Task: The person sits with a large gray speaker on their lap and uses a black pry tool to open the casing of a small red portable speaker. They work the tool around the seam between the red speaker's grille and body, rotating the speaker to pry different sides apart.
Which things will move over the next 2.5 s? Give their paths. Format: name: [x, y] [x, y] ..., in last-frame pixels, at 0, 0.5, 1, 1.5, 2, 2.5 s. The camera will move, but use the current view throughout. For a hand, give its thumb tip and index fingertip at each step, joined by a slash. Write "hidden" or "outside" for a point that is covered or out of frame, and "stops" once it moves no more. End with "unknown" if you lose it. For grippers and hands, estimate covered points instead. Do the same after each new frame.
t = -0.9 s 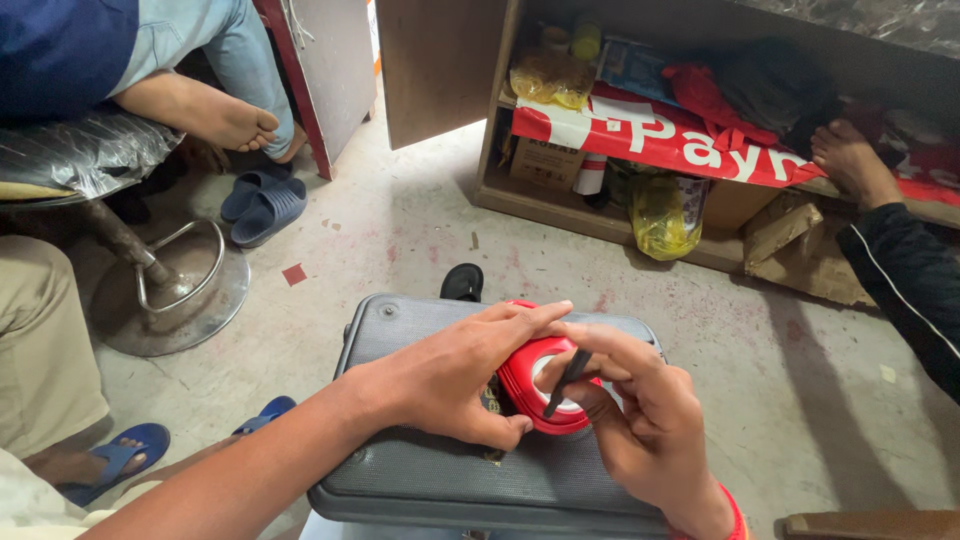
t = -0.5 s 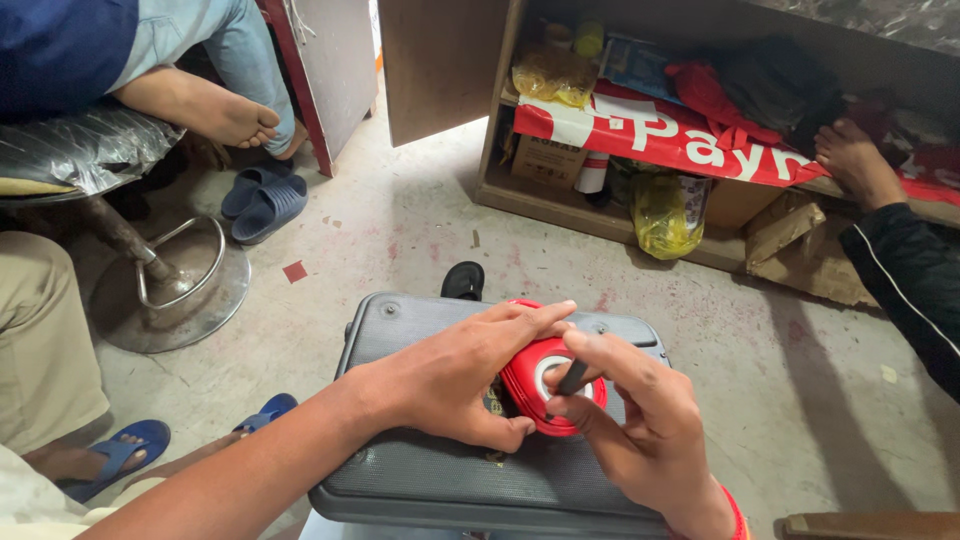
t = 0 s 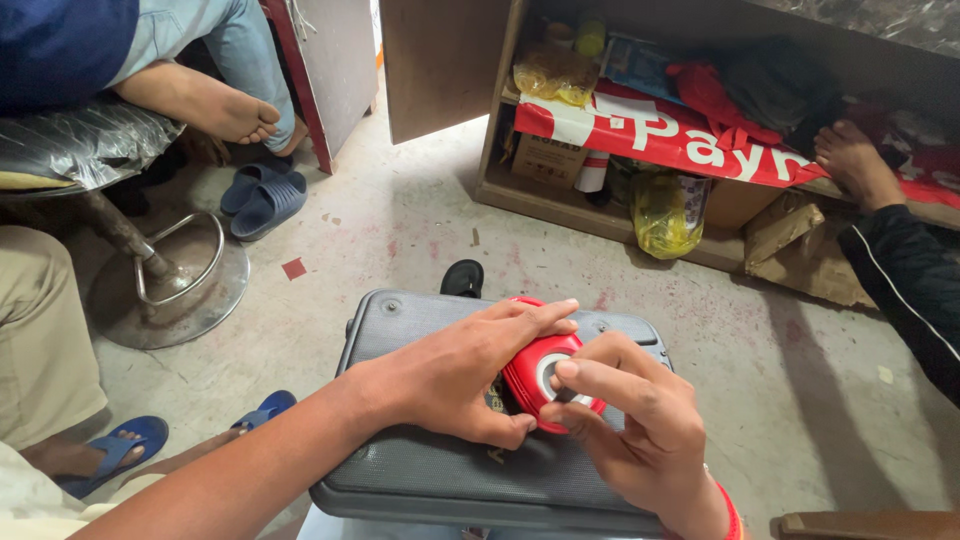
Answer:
black pry tool: [566, 391] [584, 387] [578, 420] [592, 377] [692, 357] [704, 363]
left hand: [523, 435]/[571, 302] [526, 435]/[571, 298] [525, 433]/[567, 300] [520, 439]/[580, 325] [538, 459]/[582, 333] [522, 458]/[585, 339]
right hand: [545, 412]/[562, 367] [561, 406]/[599, 350] [582, 424]/[544, 377] [582, 403]/[593, 335] [688, 368]/[723, 319] [695, 369]/[731, 341]

